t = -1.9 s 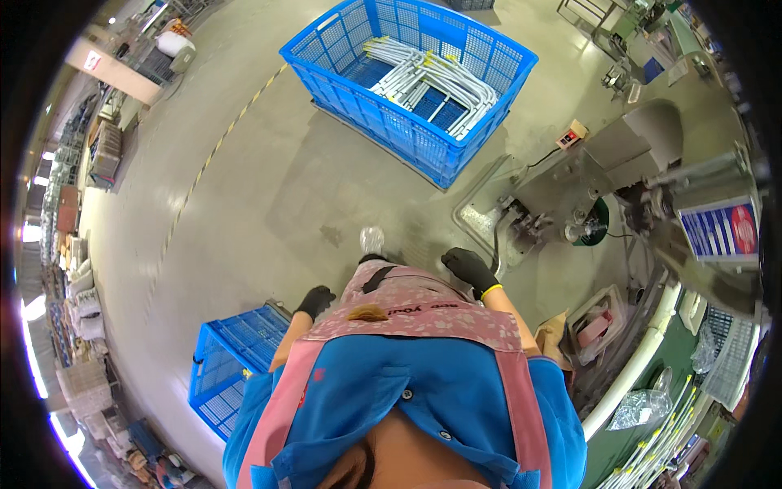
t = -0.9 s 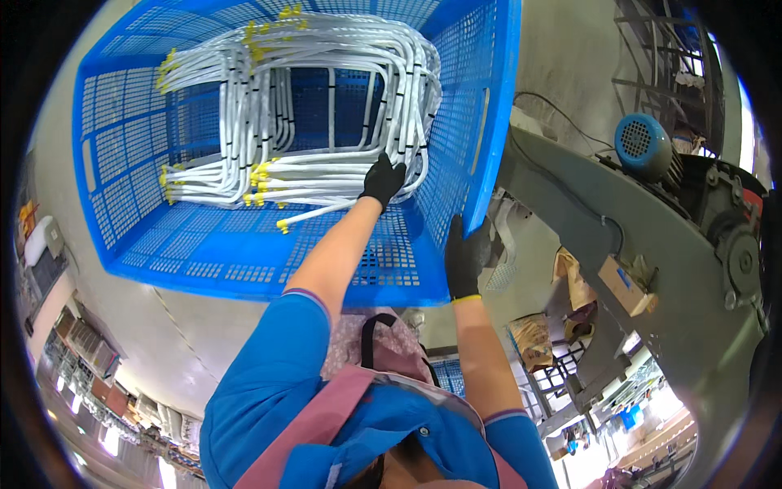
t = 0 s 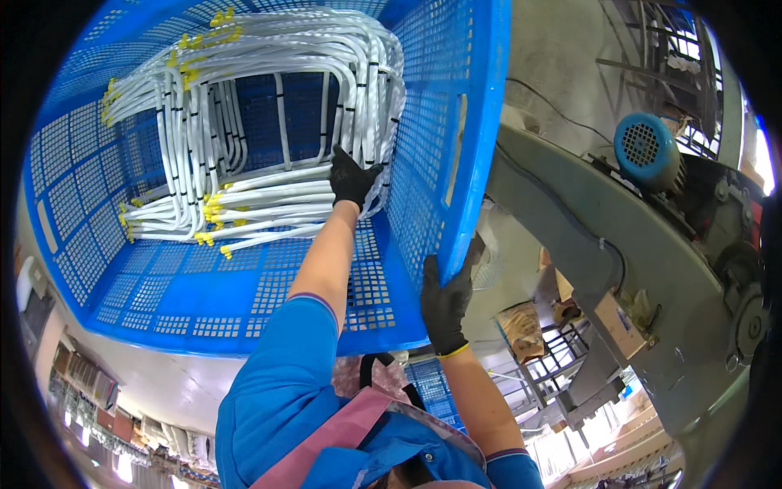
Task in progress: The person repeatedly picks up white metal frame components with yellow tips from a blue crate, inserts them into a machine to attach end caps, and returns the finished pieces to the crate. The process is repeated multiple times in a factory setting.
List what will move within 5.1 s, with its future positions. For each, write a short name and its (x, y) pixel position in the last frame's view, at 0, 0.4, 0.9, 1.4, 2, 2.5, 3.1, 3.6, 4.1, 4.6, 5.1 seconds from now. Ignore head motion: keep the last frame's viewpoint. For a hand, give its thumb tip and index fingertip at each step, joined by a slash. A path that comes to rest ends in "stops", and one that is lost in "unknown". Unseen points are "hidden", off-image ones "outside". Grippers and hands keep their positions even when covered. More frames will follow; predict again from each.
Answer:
bunch of white U-shaped metal frames with yellow tips: (360, 116) (336, 144) (151, 487) outside outside outside (550, 486) (555, 481) (564, 484) outside outside
left hand: (371, 165)/(338, 144) (358, 182)/(342, 152) (118, 437)/(102, 423) outside outside (419, 486)/(421, 470) (484, 476)/(489, 473) outside (484, 483)/(485, 482) outside (476, 462)/(485, 452)
right hand: (430, 258)/(450, 251) (428, 253)/(449, 244) (395, 230)/(428, 207) (468, 384)/(466, 371) outside (504, 484)/(496, 484) (574, 462)/(572, 462) (582, 440)/(584, 434) (582, 453)/(588, 441) (593, 456)/(597, 446) (586, 472)/(584, 464)

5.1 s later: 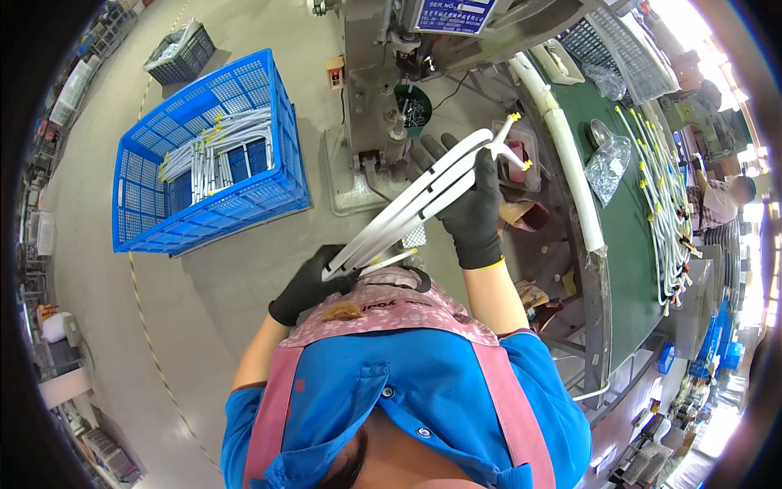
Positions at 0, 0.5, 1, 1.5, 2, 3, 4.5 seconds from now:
bunch of white U-shaped metal frames with yellow tips: (409, 205) (410, 189) (422, 162) (443, 193) (433, 188) (413, 196) (368, 225)
left hand: (350, 280)/(345, 246) (341, 291)/(347, 269) (347, 299)/(344, 270) (371, 251)/(373, 235) (365, 262)/(369, 245) (372, 210)/(382, 202) (350, 306)/(352, 283)
right hand: (490, 152)/(442, 135) (498, 135)/(444, 125) (436, 163)/(416, 163) (532, 159)/(497, 132) (517, 158)/(468, 137) (377, 228)/(364, 217) (402, 106)/(401, 98)

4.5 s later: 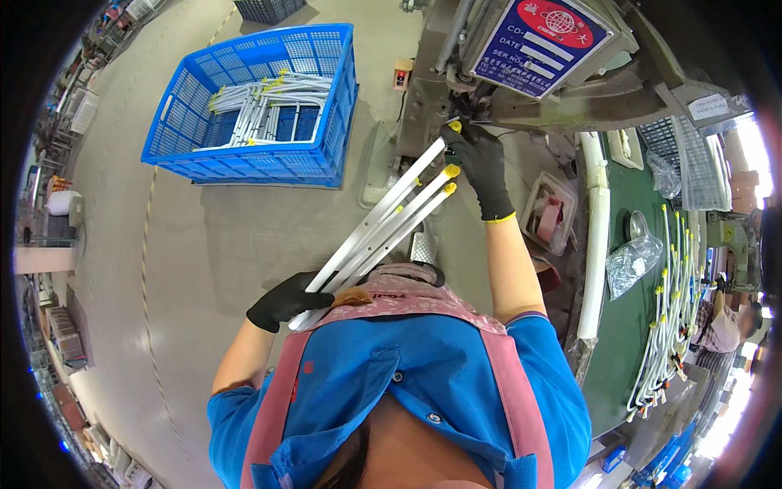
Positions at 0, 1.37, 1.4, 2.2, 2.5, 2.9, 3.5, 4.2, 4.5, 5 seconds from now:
bunch of white U-shaped metal frames with yellow tips: (373, 238) (365, 228) (365, 228) (363, 207) (359, 214) (353, 225) (357, 224) (361, 222) (360, 217) (349, 208)
left hand: (329, 304)/(340, 283) (315, 274)/(330, 269) (315, 274)/(330, 270) (322, 257)/(332, 250) (315, 263)/(326, 257) (305, 278)/(317, 274) (308, 285)/(319, 276) (308, 285)/(319, 275) (311, 283)/(322, 276) (298, 277)/(310, 264)
right hand: (448, 136)/(451, 126) (452, 177)/(454, 163) (452, 177)/(455, 162) (456, 133)/(462, 122) (456, 131)/(459, 125) (456, 131)/(459, 128) (452, 133)/(459, 132) (448, 174)/(448, 174) (454, 163)/(452, 161) (457, 134)/(463, 126)

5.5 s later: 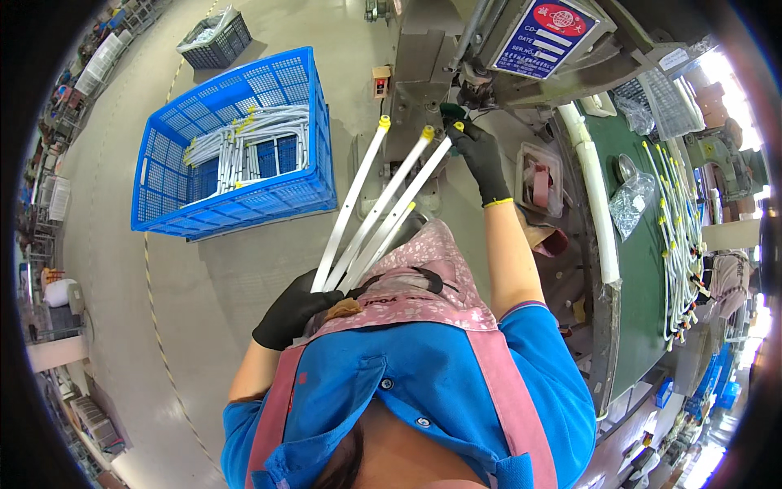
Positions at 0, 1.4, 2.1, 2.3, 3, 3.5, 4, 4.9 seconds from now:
bunch of white U-shaped metal frames with yellow tips: (373, 220) (330, 234) (436, 193) (448, 226) (450, 208) (426, 212) (396, 249) (392, 232)
left hand: (343, 295)/(346, 289) (321, 228)/(321, 181) (330, 236)/(355, 178) (313, 288)/(332, 256) (414, 231)/(420, 230) (400, 282)/(402, 263) (366, 314)/(372, 285) (348, 294)/(352, 286)
right hand: (452, 130)/(453, 124) (450, 209)/(427, 222) (516, 192)/(477, 179) (540, 173)/(505, 158) (409, 253)/(404, 262) (458, 219)/(445, 209) (461, 136)/(457, 121) (432, 126)/(436, 127)

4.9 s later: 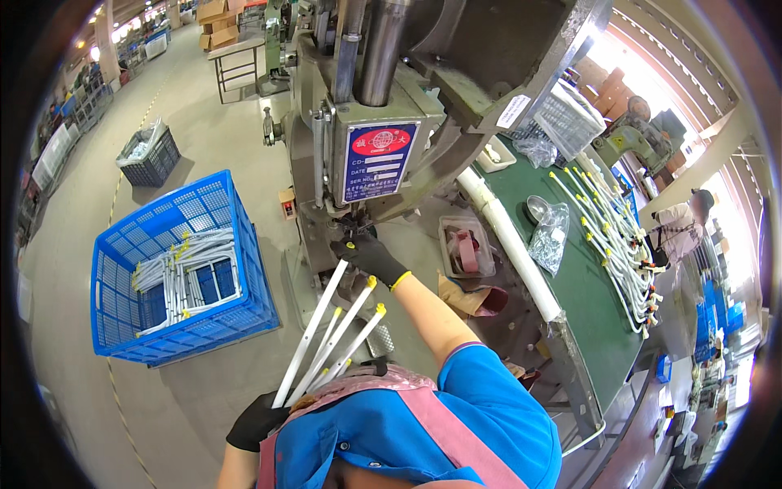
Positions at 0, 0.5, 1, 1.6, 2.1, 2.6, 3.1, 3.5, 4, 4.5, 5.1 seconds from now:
bunch of white U-shaped metal frames with yellow tips: (320, 348) (329, 340) (324, 345) (311, 339) (311, 344) (309, 343) (303, 340) (294, 337) (302, 342) (304, 343) (284, 354)
right hand: (334, 244)/(340, 241) (370, 268)/(373, 255) (377, 265)/(376, 260) (353, 241)/(355, 232) (350, 246)/(353, 234) (359, 281)/(363, 281) (368, 251)/(363, 246) (351, 237)/(350, 228) (347, 243)/(345, 235) (355, 260)/(353, 253) (367, 297)/(365, 300)

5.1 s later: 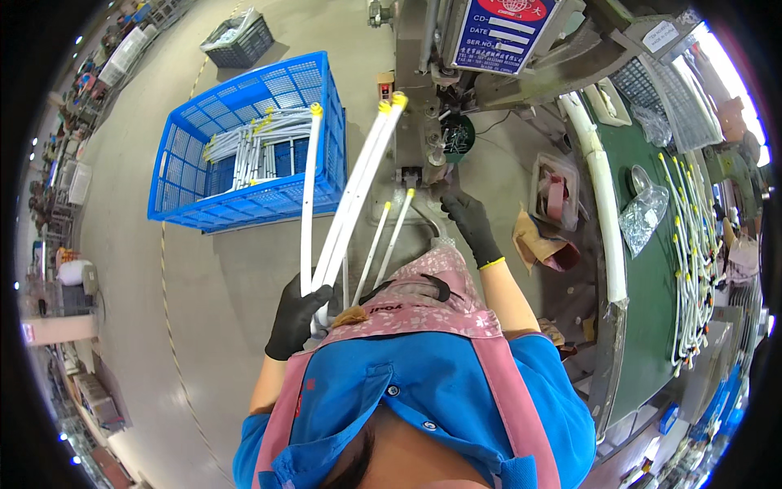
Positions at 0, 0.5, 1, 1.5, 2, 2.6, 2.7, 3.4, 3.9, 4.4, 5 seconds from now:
bunch of white U-shaped metal frames with yellow tips: (342, 232) (332, 304) (396, 435) outside (469, 487) (464, 452) (467, 453) (467, 453) (467, 453) hidden hidden
left hand: (328, 293)/(332, 283) (352, 319)/(319, 282) outside outside outside (475, 449)/(477, 447) (455, 449)/(457, 447) (357, 387)/(345, 386) (311, 339)/(303, 336) (297, 258)/(292, 252) (303, 187)/(304, 183)
right hand: (448, 197)/(445, 200) (429, 259)/(420, 263) (469, 401)/(449, 407) (462, 483)/(456, 483) (467, 473)/(459, 473) (439, 452)/(434, 451) (422, 447)/(415, 445) (357, 306)/(358, 298) (377, 239)/(381, 235) (427, 251)/(433, 251) (341, 164)/(357, 154)

